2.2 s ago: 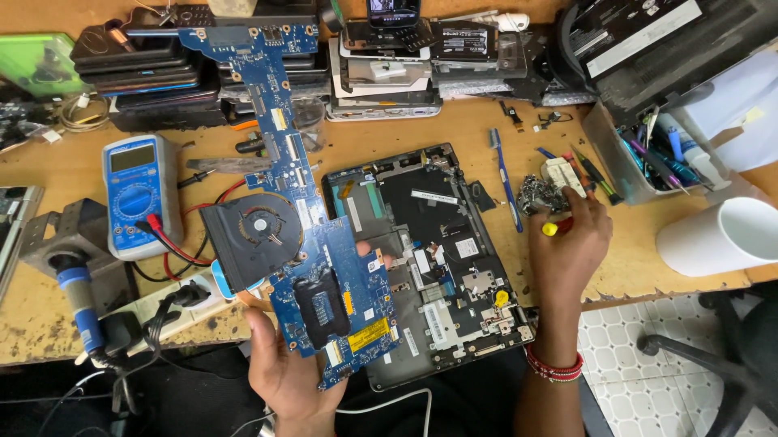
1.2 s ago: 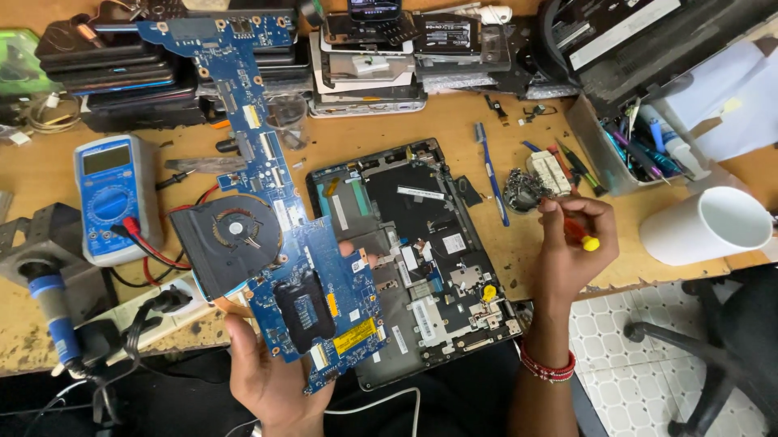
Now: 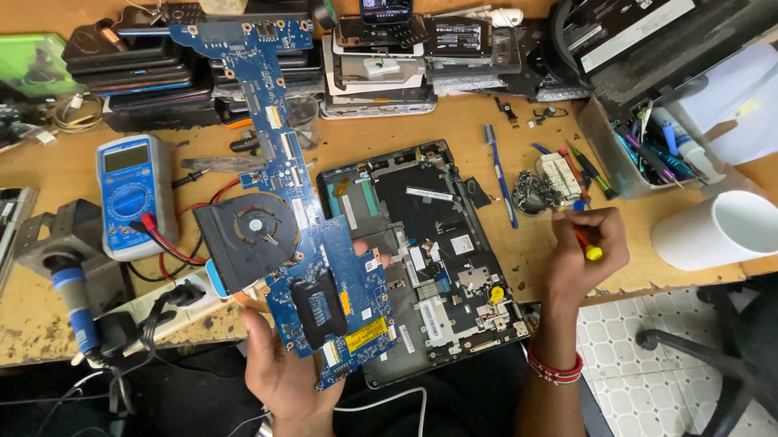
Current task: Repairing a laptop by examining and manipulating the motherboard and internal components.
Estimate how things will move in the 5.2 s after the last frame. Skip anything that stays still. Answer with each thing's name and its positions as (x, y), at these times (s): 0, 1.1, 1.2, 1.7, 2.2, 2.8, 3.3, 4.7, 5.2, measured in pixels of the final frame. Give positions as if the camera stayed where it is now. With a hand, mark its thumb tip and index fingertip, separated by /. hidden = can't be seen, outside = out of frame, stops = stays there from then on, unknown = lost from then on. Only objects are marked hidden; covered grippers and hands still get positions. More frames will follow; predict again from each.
left hand: (240, 312)/(301, 247) (243, 310)/(312, 239) (241, 311)/(314, 239) (239, 310)/(305, 237) (242, 315)/(307, 249) unknown
right hand: (559, 217)/(569, 224) (559, 227)/(558, 227) (558, 226)/(557, 225) (559, 229)/(556, 228) (559, 229)/(557, 225) (562, 231)/(560, 226) (561, 232)/(558, 227) (562, 237)/(559, 228) (562, 238)/(559, 229)

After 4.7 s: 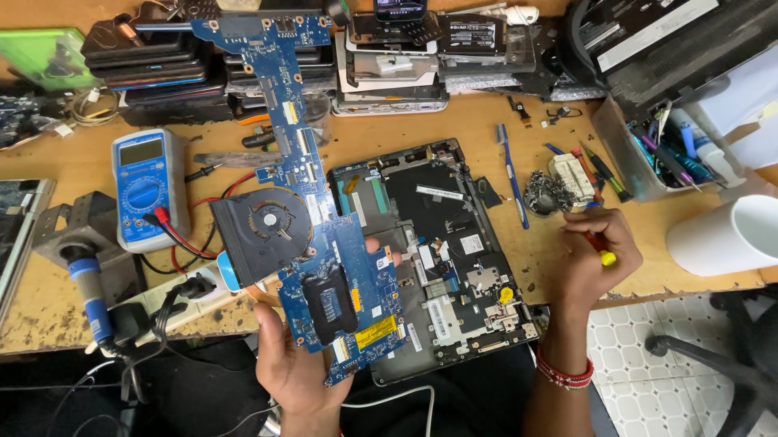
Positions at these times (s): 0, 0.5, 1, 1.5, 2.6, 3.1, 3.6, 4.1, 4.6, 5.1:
left hand: (253, 305)/(317, 245) (253, 306)/(318, 242) (252, 301)/(320, 228) (256, 301)/(326, 228) (254, 302)/(321, 233) (254, 301)/(321, 228) (256, 306)/(321, 243) (257, 302)/(326, 230) (256, 302)/(323, 228) (257, 307)/(320, 243)

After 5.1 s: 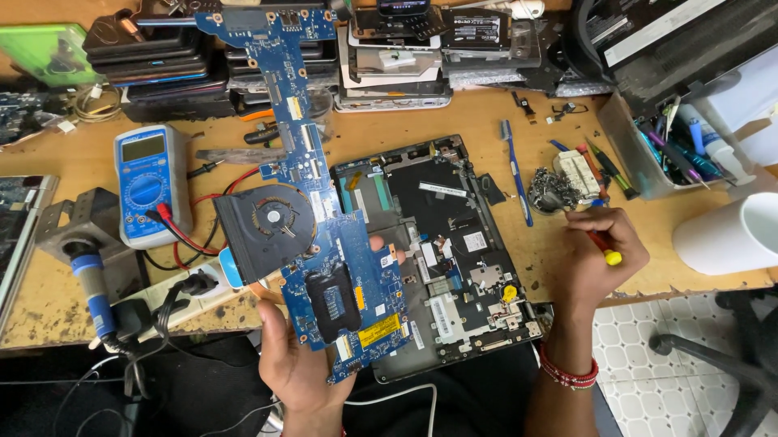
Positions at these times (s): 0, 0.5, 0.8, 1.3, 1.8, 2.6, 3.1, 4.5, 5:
blue laptop motherboard with cooling fan: (320, 225) (318, 225) (316, 228) (323, 226) (323, 226) (332, 224) (331, 235) (380, 223) (385, 224)
red screwdriver with yellow cap: (598, 240) (610, 237) (611, 238) (608, 241) (603, 251) (515, 251) (506, 253) stops
left hand: (258, 303)/(321, 240) (256, 305)/(320, 246) (255, 305)/(323, 239) (263, 304)/(326, 249) (260, 300)/(326, 240) (275, 291)/(346, 239) (253, 300)/(348, 238) (291, 279)/(351, 253) (296, 281)/(356, 257)
right hand: (578, 233)/(574, 226) (587, 220)/(594, 217) (589, 210)/(599, 215) (592, 207)/(602, 215) (594, 212)/(601, 225) (526, 251)/(526, 236) (521, 246)/(524, 243) (423, 307)/(429, 290) (420, 307)/(427, 292)

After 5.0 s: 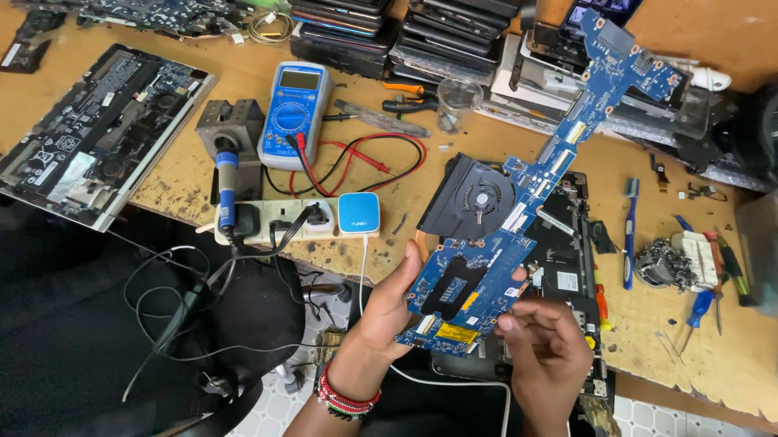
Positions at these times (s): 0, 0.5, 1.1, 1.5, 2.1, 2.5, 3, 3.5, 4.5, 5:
blue laptop motherboard with cooling fan: (508, 226) (508, 231) (499, 222) (495, 220) (496, 221) (497, 221) (495, 220) (495, 219) (453, 213) (504, 217)
left hand: (409, 244)/(468, 246) (407, 248)/(469, 247) (401, 240)/(455, 237) (401, 228)/(490, 233) (400, 237)/(454, 228) (399, 235)/(469, 232) (398, 228)/(497, 239) (400, 234)/(475, 235) (466, 283)/(440, 215) (458, 272)/(452, 216)
right hand: (505, 318)/(516, 306) (506, 318)/(516, 308) (509, 320)/(514, 315) (510, 323)/(514, 317) (510, 324)/(515, 319) (510, 323)/(513, 319) (510, 322)/(513, 320) (509, 322)/(512, 317) (513, 356)/(492, 302) (528, 314)/(539, 294)

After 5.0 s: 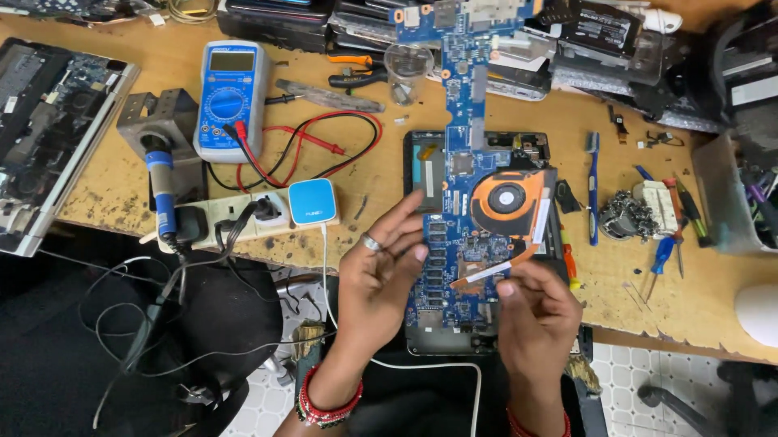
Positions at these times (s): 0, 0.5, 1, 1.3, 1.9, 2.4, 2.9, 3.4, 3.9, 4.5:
blue laptop motherboard with cooling fan: (468, 188) (534, 187) (541, 186) (488, 179) (276, 162) (343, 159) (440, 164) (458, 164) (427, 152) (445, 167)
left hand: (425, 251)/(413, 193) (434, 258)/(449, 227) (451, 284)/(462, 259) (461, 295)/(471, 281) (384, 230)/(386, 239) (413, 243)/(413, 244) (466, 267)/(472, 254) (476, 266)/(482, 250) (294, 198)/(417, 176) (305, 190)/(387, 185)
right hand: (502, 285)/(511, 263) (542, 280)/(553, 256) (561, 279)/(566, 253) (592, 288)/(586, 246) (534, 282)/(531, 262) (496, 284)/(501, 238) (508, 263)/(503, 259) (512, 266)/(508, 258) (356, 359)/(349, 330) (347, 361)/(335, 344)

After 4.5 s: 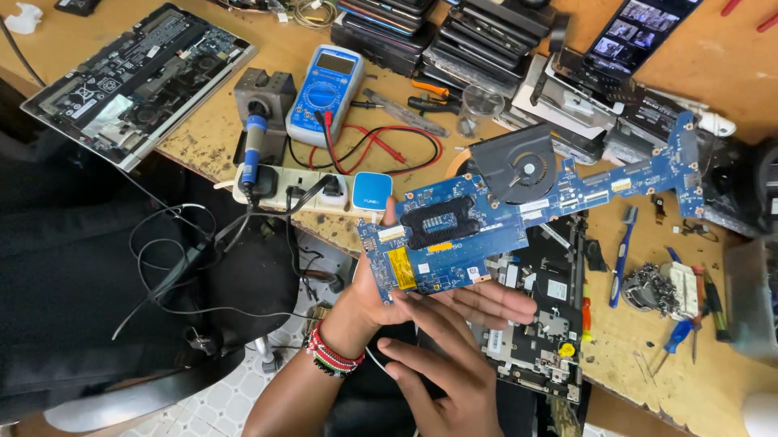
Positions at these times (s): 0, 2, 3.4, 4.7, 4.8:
blue laptop motherboard with cooling fan: (517, 215) hidden (538, 242) (550, 283) (549, 283)
red screwdriver with yellow cap: (586, 313) (586, 313) (608, 327) (572, 340) (568, 339)
right hand: (390, 367)/(387, 347) (644, 344)/(650, 331) (612, 348)/(618, 323) (549, 321)/(615, 332) (548, 323)/(617, 332)

